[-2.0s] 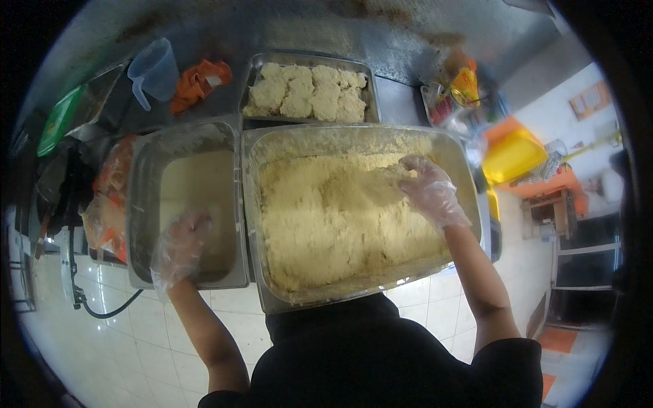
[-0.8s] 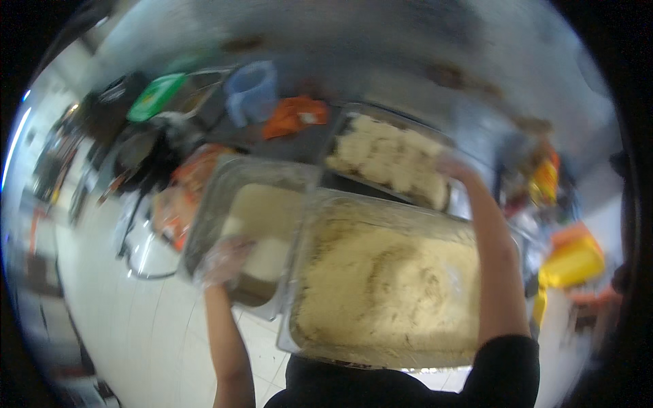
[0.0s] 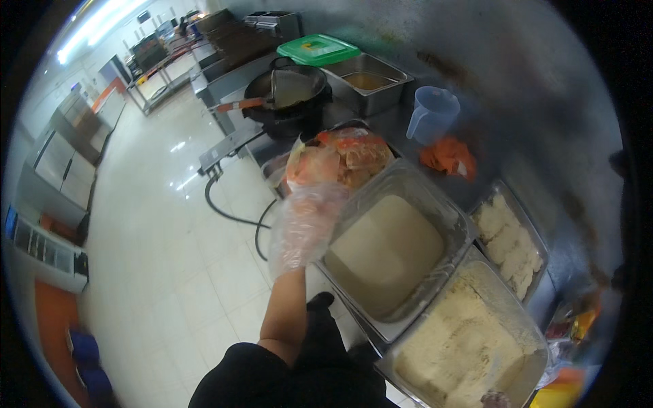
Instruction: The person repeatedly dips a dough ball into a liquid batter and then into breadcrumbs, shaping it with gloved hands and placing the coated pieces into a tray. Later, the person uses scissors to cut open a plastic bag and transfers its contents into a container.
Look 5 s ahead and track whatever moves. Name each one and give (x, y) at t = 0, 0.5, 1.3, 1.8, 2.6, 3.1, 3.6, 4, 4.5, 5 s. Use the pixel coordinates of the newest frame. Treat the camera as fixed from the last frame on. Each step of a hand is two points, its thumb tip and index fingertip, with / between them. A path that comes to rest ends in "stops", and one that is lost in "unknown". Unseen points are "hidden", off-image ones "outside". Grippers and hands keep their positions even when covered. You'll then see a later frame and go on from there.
empty clear plastic bag with orange print: (311, 170) (288, 169) (276, 384) outside outside outside hidden hidden hidden hidden
blue-handled scissors: hidden hidden outside outside outside outside outside outside (227, 292) (337, 283)
plastic bag of marinated chicken: (357, 155) (357, 155) (357, 155) (357, 155) (357, 155) (357, 155) (357, 155) (357, 155) (357, 155) (348, 170)
left hand: (345, 204)/(338, 191) (271, 171)/(272, 168) (251, 360)/(258, 362) outside outside outside outside (241, 375)/(249, 368) (218, 273)/(230, 274) (343, 183)/(361, 165)
right hand: (493, 393)/(499, 376) (463, 394)/(470, 391) outside outside outside outside outside outside (267, 305)/(272, 285) (330, 304)/(337, 279)

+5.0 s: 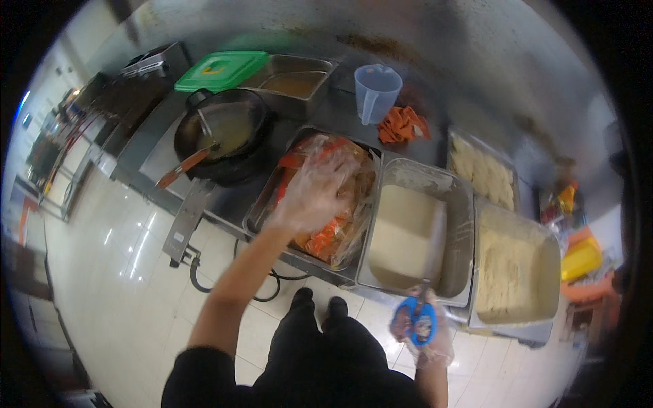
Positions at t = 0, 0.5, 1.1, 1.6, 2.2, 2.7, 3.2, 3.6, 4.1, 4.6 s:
blue-handled scissors: (422, 297) (401, 332) (381, 321) (403, 326) hidden hidden hidden hidden (517, 302) (368, 240)
plastic bag of marinated chicken: (326, 184) (324, 186) (312, 203) (318, 210) (307, 202) (305, 202) (305, 202) (308, 200) (300, 203) (291, 207)
left hand: (348, 202)/(356, 176) (334, 133)/(340, 128) (334, 137)/(336, 141) (348, 191)/(349, 178) (341, 181)/(343, 174) (336, 180)/(333, 171) (334, 179)/(338, 171) (336, 181)/(339, 169) (328, 174)/(333, 170) (327, 187)/(324, 183)
right hand: (427, 315)/(408, 292) (409, 332)/(398, 322) (363, 326)/(382, 314) (390, 328)/(406, 315) (550, 282)/(558, 275) (555, 282)/(562, 275) (551, 293)/(558, 285) (565, 295)/(569, 288) (521, 299)/(532, 281) (380, 264)/(391, 242)

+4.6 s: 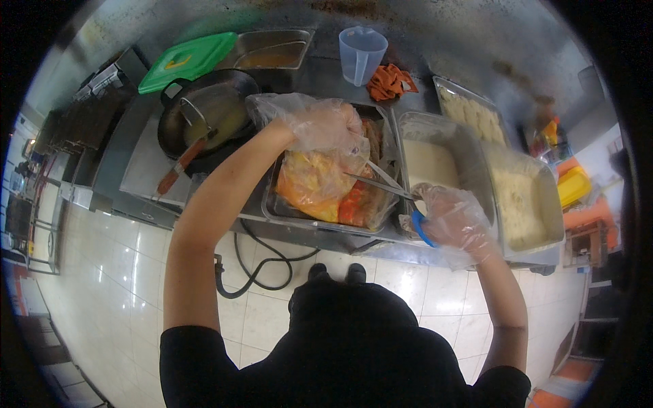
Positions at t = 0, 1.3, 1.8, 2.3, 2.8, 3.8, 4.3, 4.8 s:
blue-handled scissors: (405, 195) (387, 181) (376, 171) (374, 168) (345, 157) (414, 92) (394, 110) (394, 110)
left hand: (354, 150)/(347, 147) (360, 146)/(361, 141) (359, 142)/(360, 141) (359, 145)/(359, 141) (363, 132)/(364, 129) (265, 133)/(262, 129) (267, 188)/(264, 178) (280, 192)/(273, 182)
right hand: (421, 216)/(425, 192) (402, 195)/(410, 187) (388, 182)/(395, 171) (386, 178)/(398, 169) (356, 166)/(369, 161) (415, 96)/(422, 99) (404, 99)/(405, 97) (337, 151)/(330, 141)

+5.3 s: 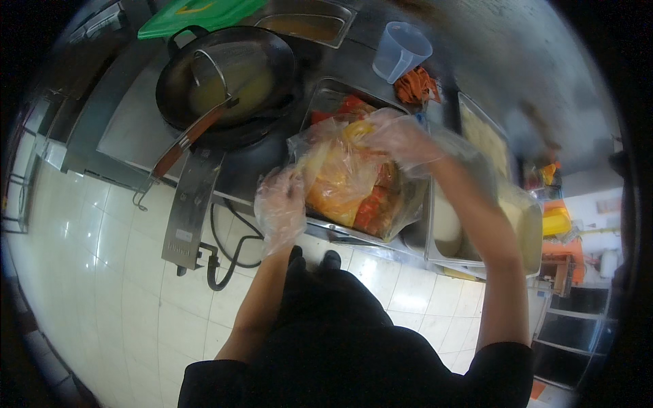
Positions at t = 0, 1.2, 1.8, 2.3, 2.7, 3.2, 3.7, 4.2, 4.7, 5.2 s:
plastic bag of marinated chicken: (342, 175) (335, 172) (326, 171) (313, 171) (319, 176) (338, 176) (334, 177) (341, 174) (336, 176) (335, 177)
marinated raw chicken piece: (358, 133) (450, 206) (430, 216) stops
marinated raw chicken piece: hidden hidden hidden hidden hidden hidden hidden (372, 136) (457, 149) (440, 186)
left hand: (297, 180)/(294, 170) (293, 178)/(290, 170) (284, 178)/(281, 167) (270, 177)/(268, 165) (280, 179)/(276, 167) (293, 182)/(288, 173) (295, 182)/(293, 172) (297, 180)/(292, 171) (294, 180)/(291, 172) (291, 180)/(285, 174)
right hand: (372, 146)/(359, 135) (453, 201)/(446, 197) (554, 224)/(546, 229) (551, 228)/(532, 226) (510, 237)/(514, 226) (372, 138)/(360, 131) (352, 169)/(348, 161) (372, 145)/(374, 132) (459, 158)/(454, 153) (450, 164)/(443, 155)

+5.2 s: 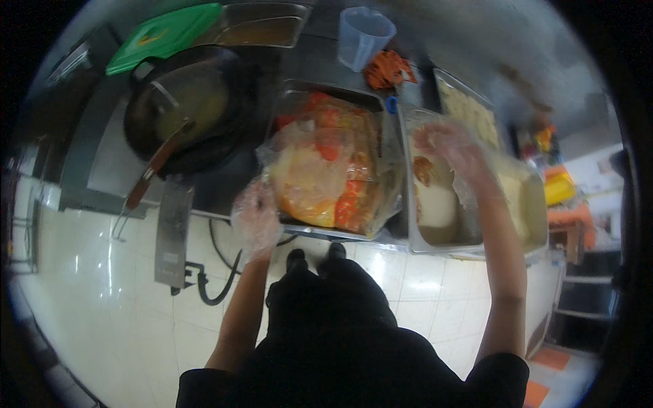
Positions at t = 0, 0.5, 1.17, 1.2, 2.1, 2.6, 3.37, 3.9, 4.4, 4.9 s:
plastic bag of marinated chicken: (308, 178) (304, 181) (310, 175) (310, 175) (304, 174) (304, 175) (307, 174) (322, 195) stops
marinated raw chicken piece: hidden hidden (340, 140) (343, 139) (463, 180) (458, 184) (436, 207) stops
left hand: (264, 189)/(260, 183) (266, 189)/(264, 182) (269, 186)/(266, 180) (269, 186)/(266, 180) (263, 184)/(263, 180) (261, 184)/(262, 177) (265, 187)/(259, 182) (327, 168)/(303, 132) (321, 164)/(323, 147) (285, 190)/(272, 171)
right hand: (428, 145)/(419, 137) (306, 167)/(305, 160) (338, 136)/(337, 120) (342, 132)/(340, 119) (465, 173)/(462, 164) (460, 177)/(461, 172) (451, 134)/(446, 127) (349, 37)/(384, 36) (313, 45)/(366, 33) (320, 101)/(311, 94)

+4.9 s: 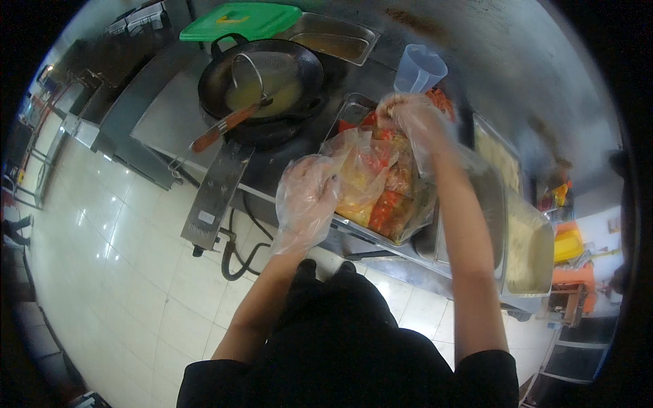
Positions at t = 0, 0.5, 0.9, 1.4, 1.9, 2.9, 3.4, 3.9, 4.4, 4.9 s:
marinated raw chicken piece: hidden hidden hidden (382, 148) (421, 148) (462, 189) stops
marinated raw chicken piece: hidden hidden hidden hidden hidden hidden (377, 161) (393, 172) (395, 159) (483, 180)
left hand: (339, 181)/(331, 161) (340, 189)/(315, 164) (335, 189)/(316, 165) (332, 191)/(315, 164) (329, 190)/(314, 167) (331, 191)/(314, 166) (332, 191)/(314, 165) (330, 192)/(314, 166) stops
right hand: (383, 114)/(375, 108) (371, 157)/(372, 150) (357, 164)/(359, 159) (389, 157)/(381, 144) (424, 152)/(416, 141) (369, 178)/(368, 166) (373, 176)/(370, 158) (386, 162)/(380, 151) (400, 151)/(392, 134) (491, 155)/(491, 142)

